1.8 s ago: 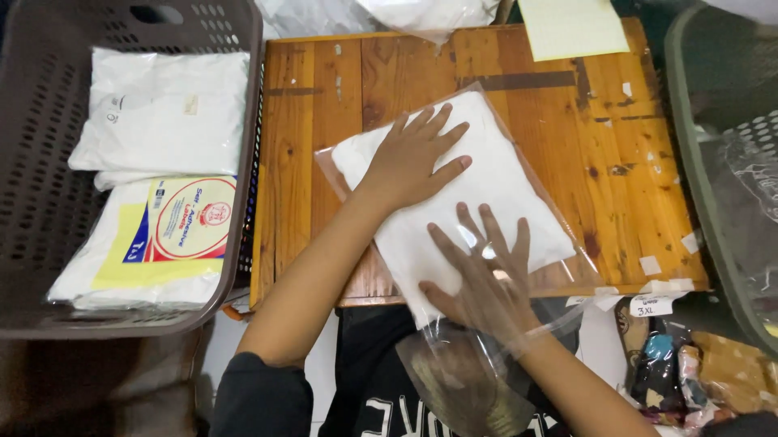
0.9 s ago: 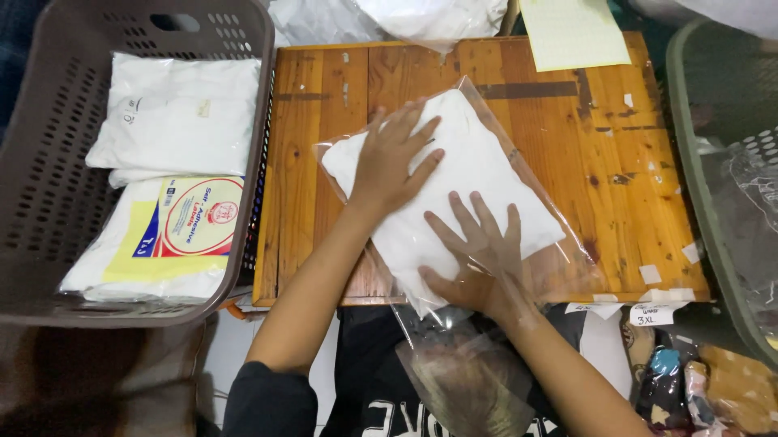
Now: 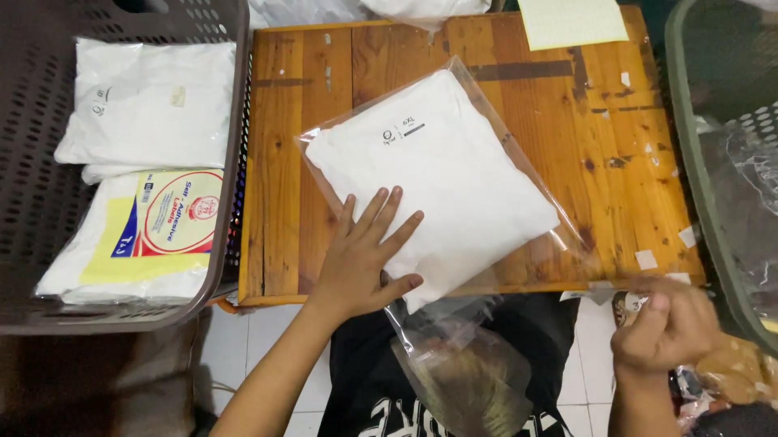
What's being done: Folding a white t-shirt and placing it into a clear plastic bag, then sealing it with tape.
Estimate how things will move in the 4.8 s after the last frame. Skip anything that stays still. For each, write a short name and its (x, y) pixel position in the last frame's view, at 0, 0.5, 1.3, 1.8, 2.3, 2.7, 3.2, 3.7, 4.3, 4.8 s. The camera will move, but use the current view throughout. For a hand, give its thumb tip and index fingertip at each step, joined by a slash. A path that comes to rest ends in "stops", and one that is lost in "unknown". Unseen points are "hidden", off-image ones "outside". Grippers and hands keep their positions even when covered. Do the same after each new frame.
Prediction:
folded white t-shirt in clear plastic bag: (432, 188) (429, 195) (426, 196) (423, 194) (427, 208) (439, 209) (445, 239) (424, 250) (467, 156) (465, 157)
left hand: (423, 277)/(422, 214) (425, 272)/(412, 211) (432, 201)/(404, 148) (428, 204)/(404, 142) (413, 318)/(392, 267) (412, 329)/(418, 314) (406, 330)/(423, 330) (381, 257)/(398, 244) (454, 255)/(448, 190) (414, 284)/(395, 227)
right hand: (661, 300)/(633, 292) (479, 206)/(484, 159) (416, 171)/(417, 128) (425, 169)/(423, 121) (490, 286)/(490, 223) (485, 329)/(493, 281) (506, 306)/(493, 295) (508, 335)/(503, 300) (562, 290)/(580, 264) (540, 257)/(560, 196)

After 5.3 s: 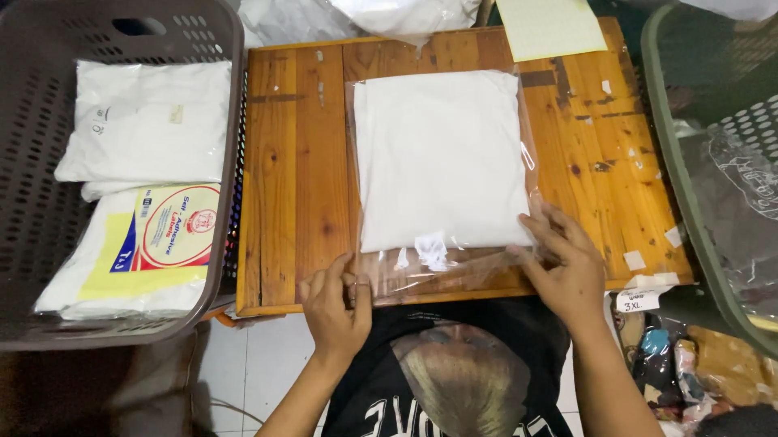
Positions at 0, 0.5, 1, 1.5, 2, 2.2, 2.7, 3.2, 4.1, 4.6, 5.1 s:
folded white t-shirt in clear plastic bag: (441, 166) (436, 167) (437, 166) (438, 165) (433, 180) (434, 182) (437, 176) (437, 181) (441, 180) (447, 187) (445, 186)
left hand: (359, 281)/(352, 256) (367, 270)/(362, 237) (371, 256)/(368, 235) (368, 254)/(369, 250) (385, 325)/(374, 269) (396, 266)/(385, 207) (444, 264)/(432, 187) (431, 293)/(440, 266) (474, 244)/(473, 240) (503, 257)/(505, 250) (506, 267)/(504, 270)
right hand: (514, 249)/(523, 220) (506, 242)/(520, 217) (509, 242)/(518, 224) (526, 242)/(520, 234) (549, 296)/(544, 248) (531, 226)/(537, 169) (472, 210)/(477, 166) (474, 355)/(465, 340) (417, 208)/(428, 166) (422, 137)/(459, 115) (428, 116)/(466, 84)

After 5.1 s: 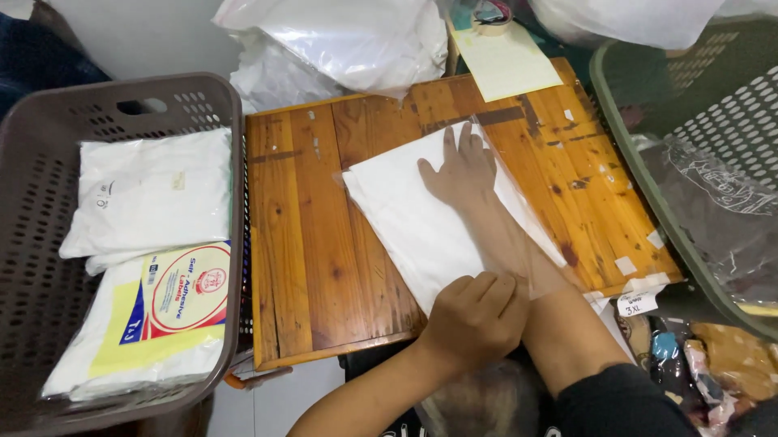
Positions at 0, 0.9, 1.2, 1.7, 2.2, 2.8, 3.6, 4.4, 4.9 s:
folded white t-shirt in clear plastic bag: (450, 218) (450, 223) (455, 228) (442, 241) (444, 248) (441, 239) (438, 186) stops
left hand: (522, 283)/(520, 287) (455, 341)/(455, 309) (434, 356)/(418, 319) (372, 364)/(366, 340) (369, 328)/(350, 294) (425, 330)/(431, 287) (353, 289)/(355, 283) (352, 272)/(354, 280) (361, 275)/(358, 289)
right hand: (422, 158)/(452, 127) (563, 285)/(571, 284) (578, 274)/(591, 259) (551, 333)/(544, 301) (562, 283)/(560, 247) (489, 323)/(470, 286) (573, 252)/(558, 244) (544, 243)/(540, 249) (545, 248)/(542, 266)

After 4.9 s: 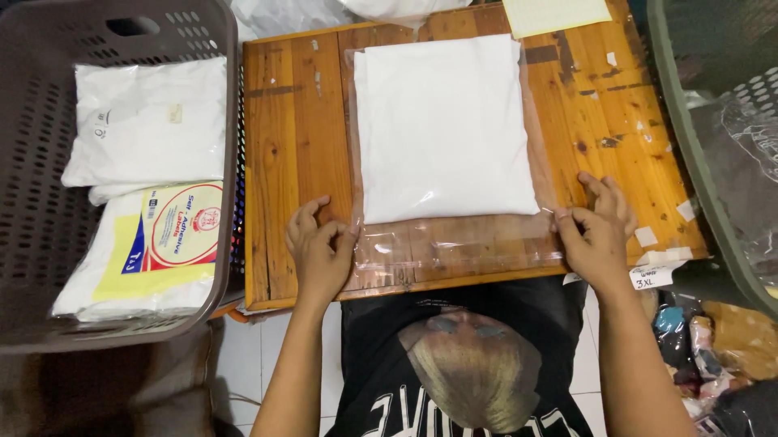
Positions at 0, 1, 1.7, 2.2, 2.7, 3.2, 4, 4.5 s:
folded white t-shirt in clear plastic bag: (445, 136) (442, 148) (431, 142) (428, 143) (433, 143) (437, 142) stops
left hand: (355, 228)/(352, 242) (365, 280)/(365, 284) (365, 293)/(366, 287) (352, 295)/(368, 286) (357, 288)/(369, 284) (366, 269)/(364, 278) stops
right hand: (558, 214)/(552, 233) (575, 215)/(577, 221) (373, 281)/(367, 274) (369, 282)/(363, 276) (371, 287)/(371, 285) (372, 288)/(369, 286) (380, 298)/(376, 290) (381, 292)/(373, 282)

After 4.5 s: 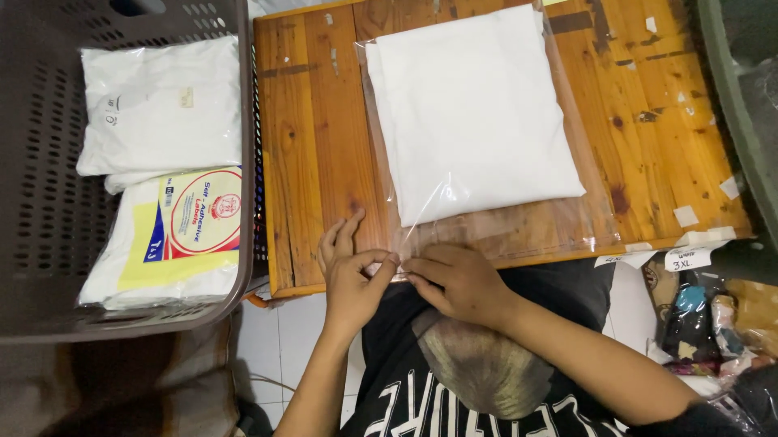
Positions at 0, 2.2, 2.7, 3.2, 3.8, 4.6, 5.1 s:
left hand: (395, 259)/(393, 263) (392, 263)/(393, 267) (384, 263)/(383, 268) (373, 264)/(380, 266) (368, 233)/(376, 242) (387, 234)/(391, 238) (386, 237)/(382, 251)
right hand: (412, 278)/(403, 267) outside unknown

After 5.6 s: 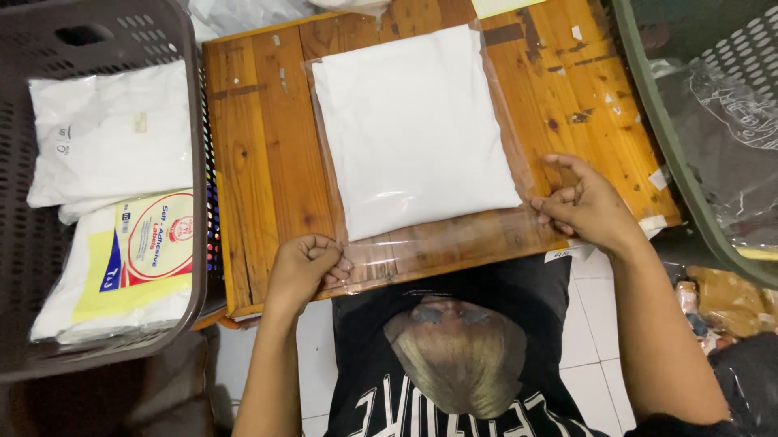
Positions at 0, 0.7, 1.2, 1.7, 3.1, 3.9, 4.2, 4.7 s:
left hand: (339, 249)/(344, 254) (333, 250)/(346, 250) (349, 268)/(349, 250) (345, 252)/(356, 246) (345, 255)/(355, 257) (340, 250)/(346, 246) (345, 255)/(343, 241) (339, 249)/(338, 240)
right hand: (535, 204)/(542, 162) (541, 208)/(530, 212) (545, 222)/(525, 203) (532, 219)/(528, 207) (540, 222)/(543, 231) (535, 222)/(535, 186) (539, 211)/(535, 184) (537, 198)/(529, 186)

